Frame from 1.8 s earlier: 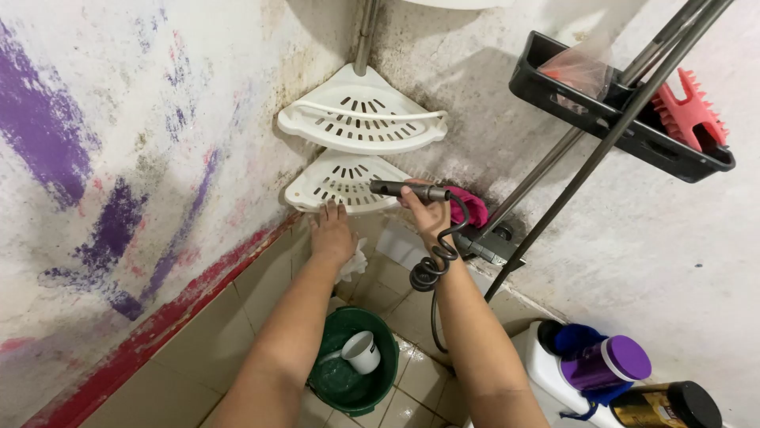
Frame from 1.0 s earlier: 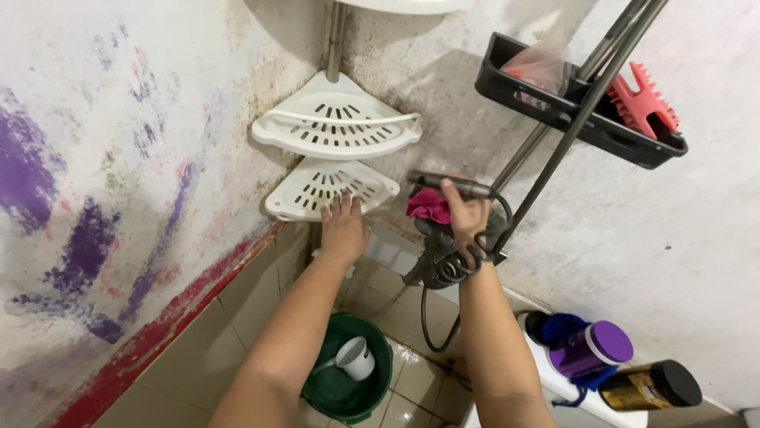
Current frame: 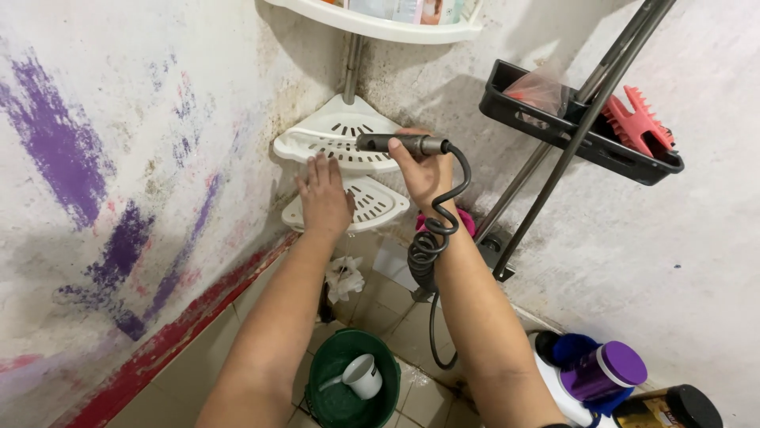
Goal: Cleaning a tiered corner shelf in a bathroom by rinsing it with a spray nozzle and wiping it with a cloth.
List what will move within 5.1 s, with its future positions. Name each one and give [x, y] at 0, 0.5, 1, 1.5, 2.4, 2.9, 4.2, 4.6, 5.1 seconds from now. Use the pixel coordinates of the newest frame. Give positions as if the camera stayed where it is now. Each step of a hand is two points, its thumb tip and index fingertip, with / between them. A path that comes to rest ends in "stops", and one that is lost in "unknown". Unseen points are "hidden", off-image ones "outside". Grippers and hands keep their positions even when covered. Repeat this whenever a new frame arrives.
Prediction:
dark metal spray nozzle with coiled hose: [401, 144] [478, 138] [478, 155] [443, 143] [455, 160] [408, 192] [416, 239] [399, 241] [410, 224]
left hand: [348, 196]/[331, 158] [374, 200]/[365, 162] [389, 199]/[382, 160] [355, 192]/[343, 157] [374, 207]/[366, 167] [335, 229]/[311, 199] [364, 263]/[350, 231] [349, 262]/[336, 231] [348, 261]/[335, 232]
right hand: [392, 142]/[398, 133] [468, 133]/[474, 134] [475, 148]/[475, 145] [436, 140]/[437, 136] [450, 156]/[451, 152] [399, 193]/[406, 185] [413, 240]/[417, 232] [393, 241]/[399, 234] [402, 226]/[412, 215]

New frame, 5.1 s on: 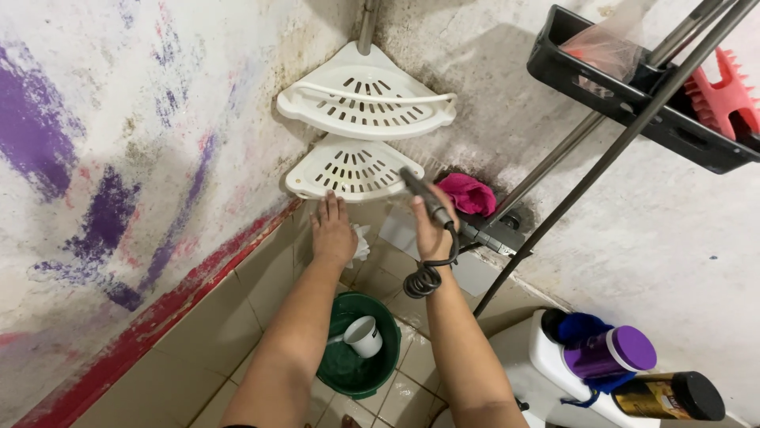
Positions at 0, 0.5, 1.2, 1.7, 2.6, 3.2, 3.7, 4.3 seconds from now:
dark metal spray nozzle with coiled hose: [425, 197] [461, 208] [441, 196] [458, 194] [436, 230] [405, 221] [390, 215] [444, 212]
left hand: [351, 230]/[337, 196] [369, 233]/[356, 195] [361, 207]/[342, 168] [363, 188]/[339, 149] [364, 230]/[349, 194] [343, 227]/[322, 191] [337, 227]/[315, 192] [357, 228]/[338, 193]
right hand: [415, 199]/[428, 185] [450, 207]/[461, 199] [432, 203]/[446, 182] [447, 196]/[461, 177] [427, 233]/[436, 221] [394, 226]/[404, 209] [385, 220]/[391, 206] [436, 216]/[447, 202]

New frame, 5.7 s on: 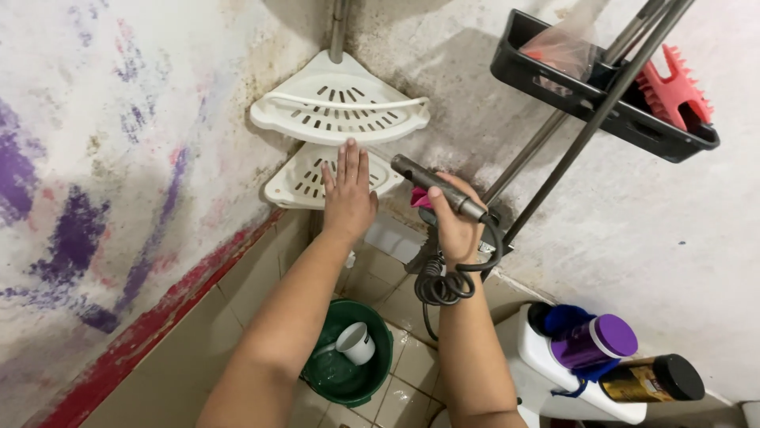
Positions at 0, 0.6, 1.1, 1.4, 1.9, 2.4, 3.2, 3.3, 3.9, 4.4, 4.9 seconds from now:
dark metal spray nozzle with coiled hose: [438, 187] [416, 194] [434, 186] [427, 180] [421, 226] [380, 237] [371, 251] [373, 247] [407, 213] [399, 190] [424, 186]
pink cloth: [423, 197] [423, 197] [423, 197] [423, 197] [423, 197] [423, 197] [423, 197] [423, 197] [423, 197] [459, 164] [475, 196]
left hand: [372, 194]/[361, 150] [348, 204]/[329, 163] [340, 209]/[321, 170] [341, 214]/[320, 173] [364, 226]/[349, 199] [383, 215]/[389, 229] [374, 227]/[380, 244] [376, 225]/[382, 242] [419, 213]/[401, 209] [413, 192]/[398, 185] [437, 183]/[425, 176]
right hand: [433, 190]/[441, 175] [405, 200]/[416, 180] [419, 193]/[437, 171] [412, 189]/[429, 169] [411, 228]/[420, 216] [409, 254]/[419, 230] [433, 228]/[431, 228] [428, 230]/[422, 229] [430, 240]/[442, 215] [431, 216]/[436, 207] [452, 270]/[450, 254]

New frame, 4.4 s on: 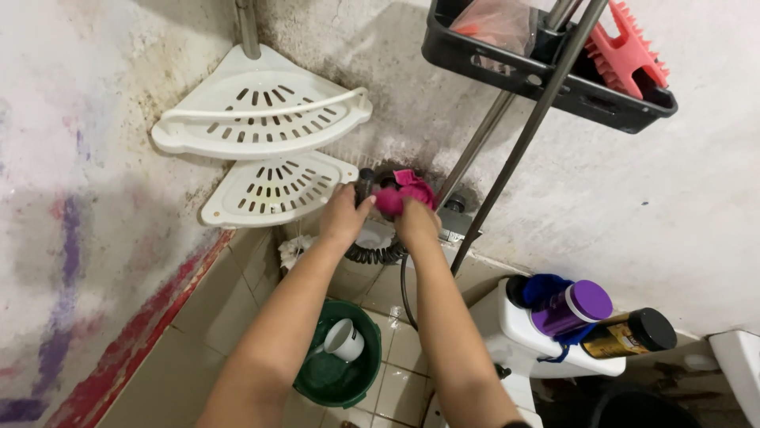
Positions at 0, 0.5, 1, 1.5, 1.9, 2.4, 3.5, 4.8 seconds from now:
dark metal spray nozzle with coiled hose: [363, 187] [396, 171] [398, 155] [406, 152] [400, 171] [383, 169] stops
pink cloth: [404, 196] [420, 254] [419, 256] [411, 253] [404, 257] [362, 264] [304, 224] [303, 226]
left hand: [374, 197]/[357, 191] [401, 181]/[386, 173] [403, 166]/[390, 160] [410, 167]/[396, 160] [403, 185]/[389, 173] [321, 241]/[318, 242] [280, 214]/[284, 210] [277, 223]/[273, 223]
right hand: [400, 218]/[404, 206] [427, 283]/[423, 265] [421, 289]/[417, 270] [417, 286]/[412, 270] [407, 288]/[410, 275] [382, 258]/[371, 251] [312, 199]/[309, 196] [311, 222]/[305, 219]

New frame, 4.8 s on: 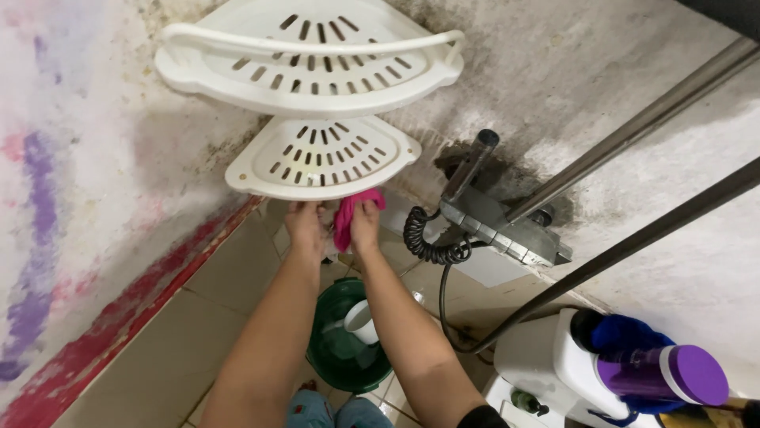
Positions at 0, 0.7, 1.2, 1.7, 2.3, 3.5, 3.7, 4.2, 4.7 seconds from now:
pink cloth: [351, 214] [308, 200] [316, 207] [327, 219] [304, 209] [376, 135] [358, 137] [364, 142] [350, 183]
left hand: [317, 192]/[312, 191] [271, 189]/[269, 184] [278, 188]/[273, 184] [270, 195]/[265, 196] [282, 190]/[277, 197] [351, 152]/[317, 86] [348, 152]/[312, 82] [341, 166]/[302, 97] [334, 169]/[324, 163]
right hand: [357, 197]/[350, 192] [294, 195]/[288, 189] [330, 184]/[325, 175] [341, 201]/[337, 191] [331, 188]/[308, 169] [410, 126]/[385, 83] [385, 138]/[356, 93] [399, 132]/[372, 92] [368, 170]/[342, 165]

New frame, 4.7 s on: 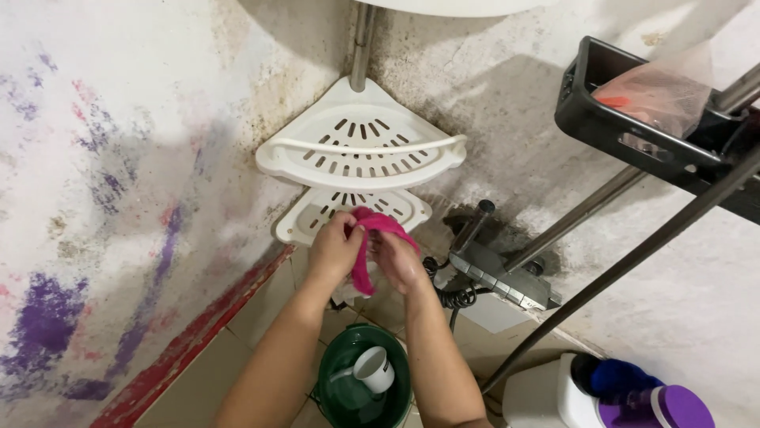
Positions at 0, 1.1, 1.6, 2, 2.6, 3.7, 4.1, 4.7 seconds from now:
pink cloth: [372, 238] [380, 240] [377, 227] [360, 238] [354, 249] [368, 239] [370, 241] [362, 239]
left hand: [361, 227]/[353, 223] [351, 211]/[345, 197] [356, 217]/[356, 197] [364, 227]/[347, 213] [353, 219]/[353, 222] [350, 213]/[340, 201] [355, 224]/[343, 200] [368, 230]/[357, 220]
right hand: [385, 228]/[366, 224] [392, 213]/[389, 204] [399, 209]/[386, 193] [370, 231]/[368, 210] [385, 240]/[384, 222] [376, 240]/[368, 224] [378, 230]/[373, 221] [381, 229]/[375, 222]

